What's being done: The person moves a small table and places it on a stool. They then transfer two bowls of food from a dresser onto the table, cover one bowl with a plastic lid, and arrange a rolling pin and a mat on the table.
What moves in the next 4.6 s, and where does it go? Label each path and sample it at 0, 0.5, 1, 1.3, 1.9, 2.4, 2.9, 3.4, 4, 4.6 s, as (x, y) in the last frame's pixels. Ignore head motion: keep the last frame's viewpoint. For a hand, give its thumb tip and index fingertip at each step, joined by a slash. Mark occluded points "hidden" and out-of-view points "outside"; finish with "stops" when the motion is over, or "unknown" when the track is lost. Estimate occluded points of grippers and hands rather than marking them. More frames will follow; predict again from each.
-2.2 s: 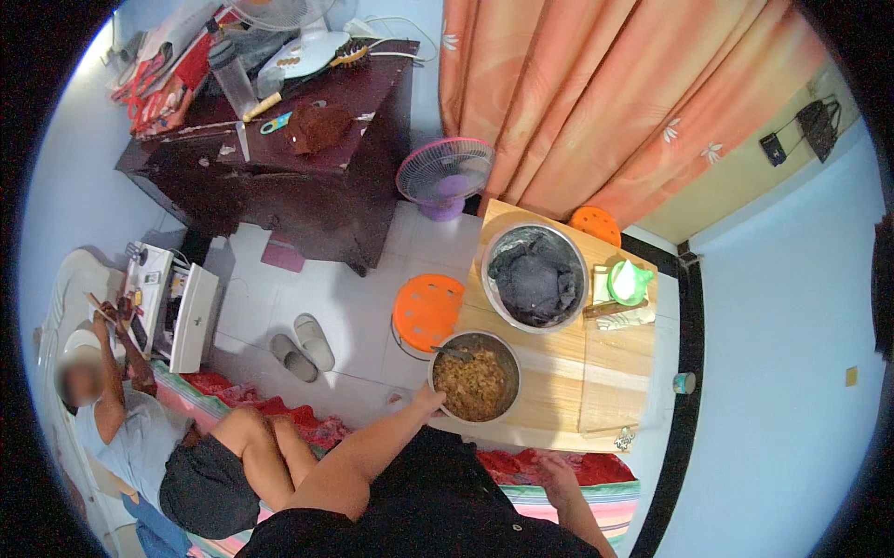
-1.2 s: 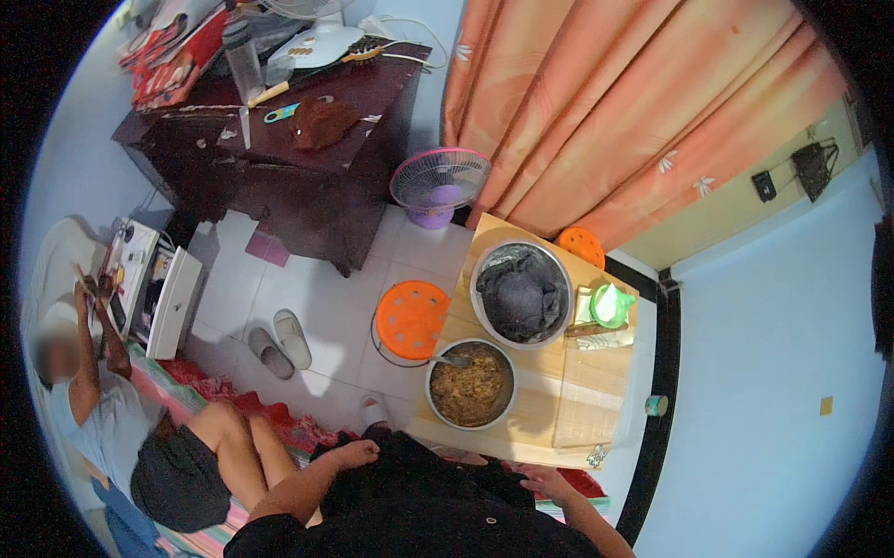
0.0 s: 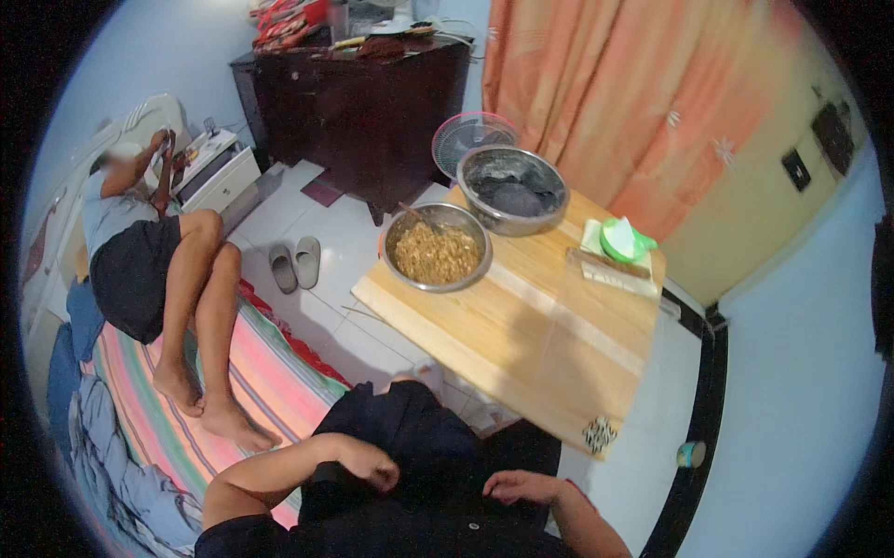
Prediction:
small wooden table: (531, 303) (531, 303) (521, 291) (524, 292) (525, 285) (527, 287) (520, 287) (512, 309) (519, 310) (519, 301)
left hand: (387, 491)/(391, 491) (372, 362)/(373, 359) (350, 280)/(333, 271) (367, 285)/(357, 287) (361, 321)/(357, 322) (366, 336)/(359, 329) (361, 326)/(359, 318) (362, 288)/(365, 281) (349, 289)/(349, 280) (359, 241)/(362, 238)
right hand: (494, 494)/(484, 494) (586, 467)/(583, 460) (593, 446)/(594, 441) (600, 448)/(599, 442) (630, 409)/(628, 404) (636, 401)/(633, 398) (629, 418)/(625, 415) (582, 487)/(581, 485) (543, 498)/(547, 496) outside

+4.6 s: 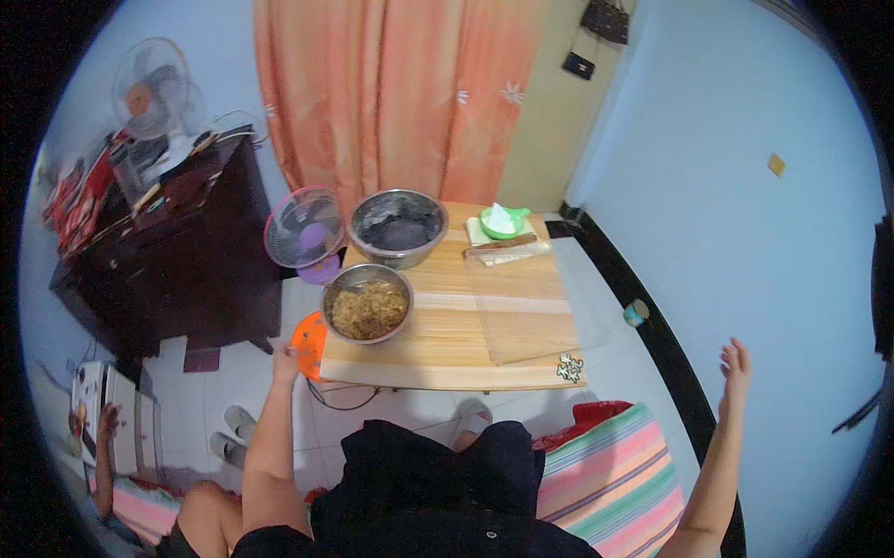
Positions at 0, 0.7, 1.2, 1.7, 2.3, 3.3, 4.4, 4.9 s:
left hand: (295, 347)/(294, 344) (323, 352)/(309, 343) (326, 356)/(306, 353) (346, 386)/(331, 397) (366, 414)/(349, 427) (395, 426)/(380, 442) (519, 383)/(519, 380) (447, 386)/(421, 396)
right hand: (729, 347)/(728, 340) (537, 288)/(538, 294) (592, 373)/(594, 374) (585, 337)/(579, 335) (573, 300)/(568, 302) (566, 302)/(568, 297) (572, 328)/(564, 326) (514, 336)/(503, 334)

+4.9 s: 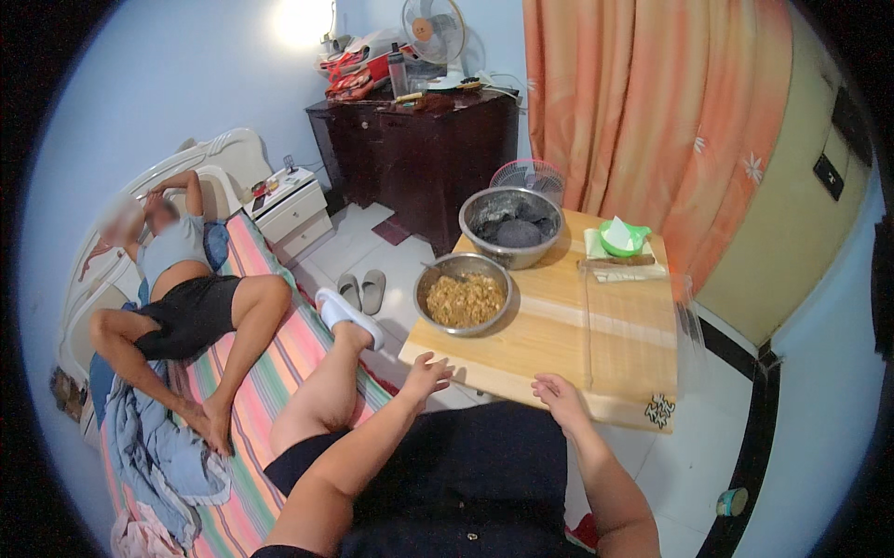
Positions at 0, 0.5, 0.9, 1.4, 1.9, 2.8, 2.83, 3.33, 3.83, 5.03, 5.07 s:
small steel bowl of filling: (464, 294) (465, 294) (461, 298) (464, 294) (468, 253) stops
large steel dough bowl: (511, 226) (509, 220) (514, 227) (576, 232) (534, 318) (515, 329) (515, 329) (515, 330) (513, 330) (517, 314) (516, 312)
dark gray dough: (514, 233) (514, 233) (514, 233) (573, 243) (537, 330) (519, 339) (520, 340) (520, 341) (517, 341) (518, 323) (517, 320)
left hand: (445, 361)/(433, 355) (443, 324)/(436, 321) (442, 332)/(444, 328) (444, 317)/(448, 315) (443, 303)/(460, 310) (419, 336)/(420, 333) (414, 336)/(415, 332) (420, 350)/(427, 343) (393, 361)/(400, 358) (390, 322)/(393, 318) (390, 320)/(393, 317)
right hand: (539, 386)/(538, 377) (531, 253)/(534, 259) (531, 258)/(531, 259) (610, 291)/(608, 288) (578, 391)/(575, 384) (547, 370)/(544, 366) (546, 369)/(543, 366) (543, 366)/(541, 366) (553, 367)/(549, 366) (587, 344)/(579, 339) (589, 344)/(579, 338)

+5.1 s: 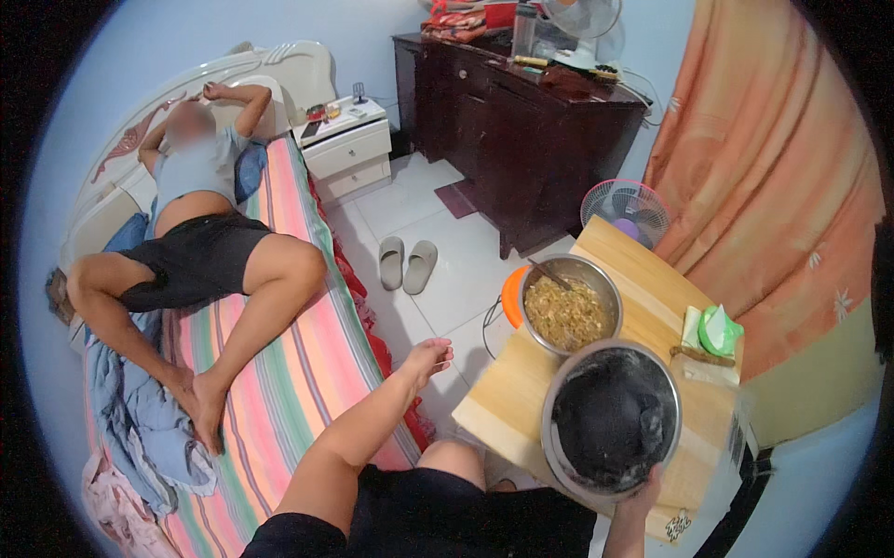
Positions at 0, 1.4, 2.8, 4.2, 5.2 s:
large steel dough bowl: (612, 420) (603, 425) (565, 491) outside (672, 516)
clear plastic tray: (707, 446) (707, 446) (707, 446) (701, 444) (705, 365)
dark gray dough: (608, 425) (602, 426) (601, 532) outside (668, 546)
left hand: (445, 348)/(448, 343) (446, 350)/(448, 341) (594, 484)/(598, 474) (644, 458)/(634, 468) (610, 394)/(610, 392)
right hand: (658, 463)/(649, 448) (619, 489)/(615, 479) (584, 554)/(584, 538) outside outside

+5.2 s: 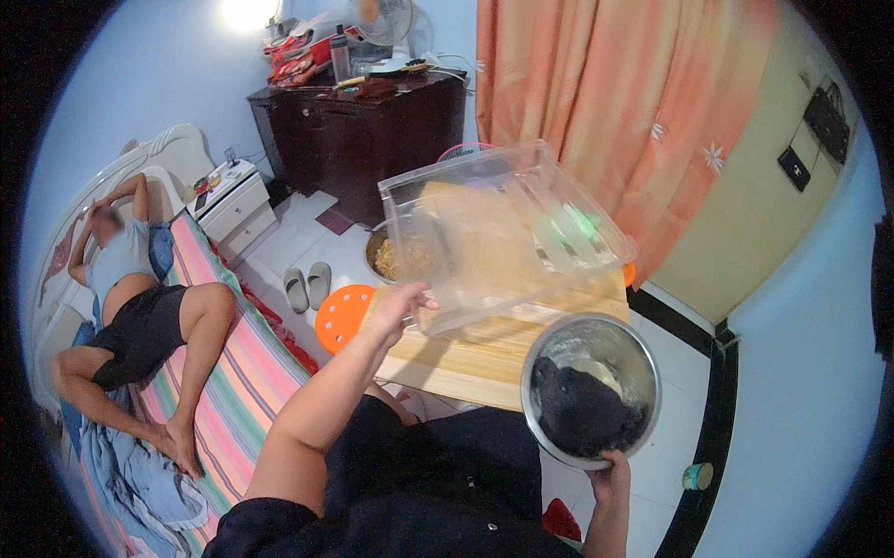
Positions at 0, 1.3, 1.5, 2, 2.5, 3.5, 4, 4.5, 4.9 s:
large steel dough bowl: (591, 391) (540, 340) (539, 340) (535, 340) (530, 342) (532, 338) (529, 329) (523, 331) (515, 329)
clear plastic tray: (503, 234) (547, 333) (544, 334) (485, 332) stops
dark gray dough: (581, 410) (524, 358) stops
left hand: (423, 285)/(431, 287) (469, 365)/(469, 362) (459, 352)/(454, 353) (417, 358)/(425, 345) (360, 359)/(361, 356) (409, 368)/(417, 368) (399, 363)/(411, 365) (395, 360)/(408, 362) (402, 346)/(413, 346)
right hand: (606, 454)/(605, 440) (610, 416)/(595, 399) (596, 407)/(594, 394) (601, 416)/(595, 402) (600, 410)/(591, 399) (595, 403)/(585, 390) (591, 390)/(580, 378) (582, 390)/(572, 379) (568, 379)/(561, 370)

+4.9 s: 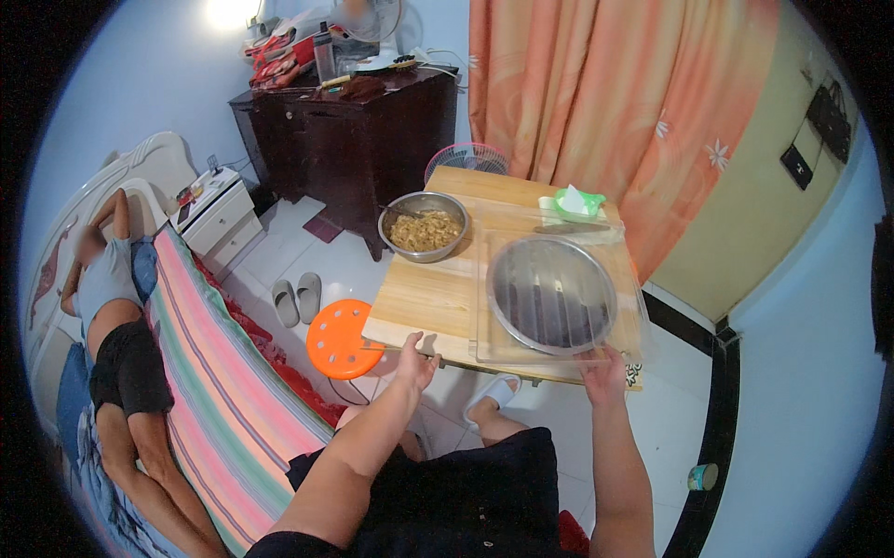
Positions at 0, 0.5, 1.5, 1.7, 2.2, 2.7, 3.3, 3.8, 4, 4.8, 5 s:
large steel dough bowl: (550, 294) (536, 293) (519, 288) stops
small wooden table: (511, 268) (504, 274) (513, 275) (510, 273) (497, 280) (496, 285) (496, 285) (498, 279) (511, 272) (527, 245) (527, 245)
left hand: (420, 333)/(429, 334) (412, 329)/(422, 332) (452, 368)/(456, 373) (469, 348)/(474, 350) (441, 342)/(445, 345) (416, 403)/(419, 399) (430, 413)/(435, 408) (466, 406)/(470, 406) (475, 405)/(478, 405) (508, 405)/(510, 403) (505, 383)/(502, 385)
right hand: (608, 346)/(597, 339) (589, 342)/(581, 331) (602, 384)/(601, 385) (619, 385)/(626, 391) (593, 397)/(602, 396) (586, 396)/(586, 398) (583, 396)/(585, 397) (579, 408)/(582, 406) (577, 417)/(579, 416) (664, 394)/(658, 395) (666, 374)/(659, 376)

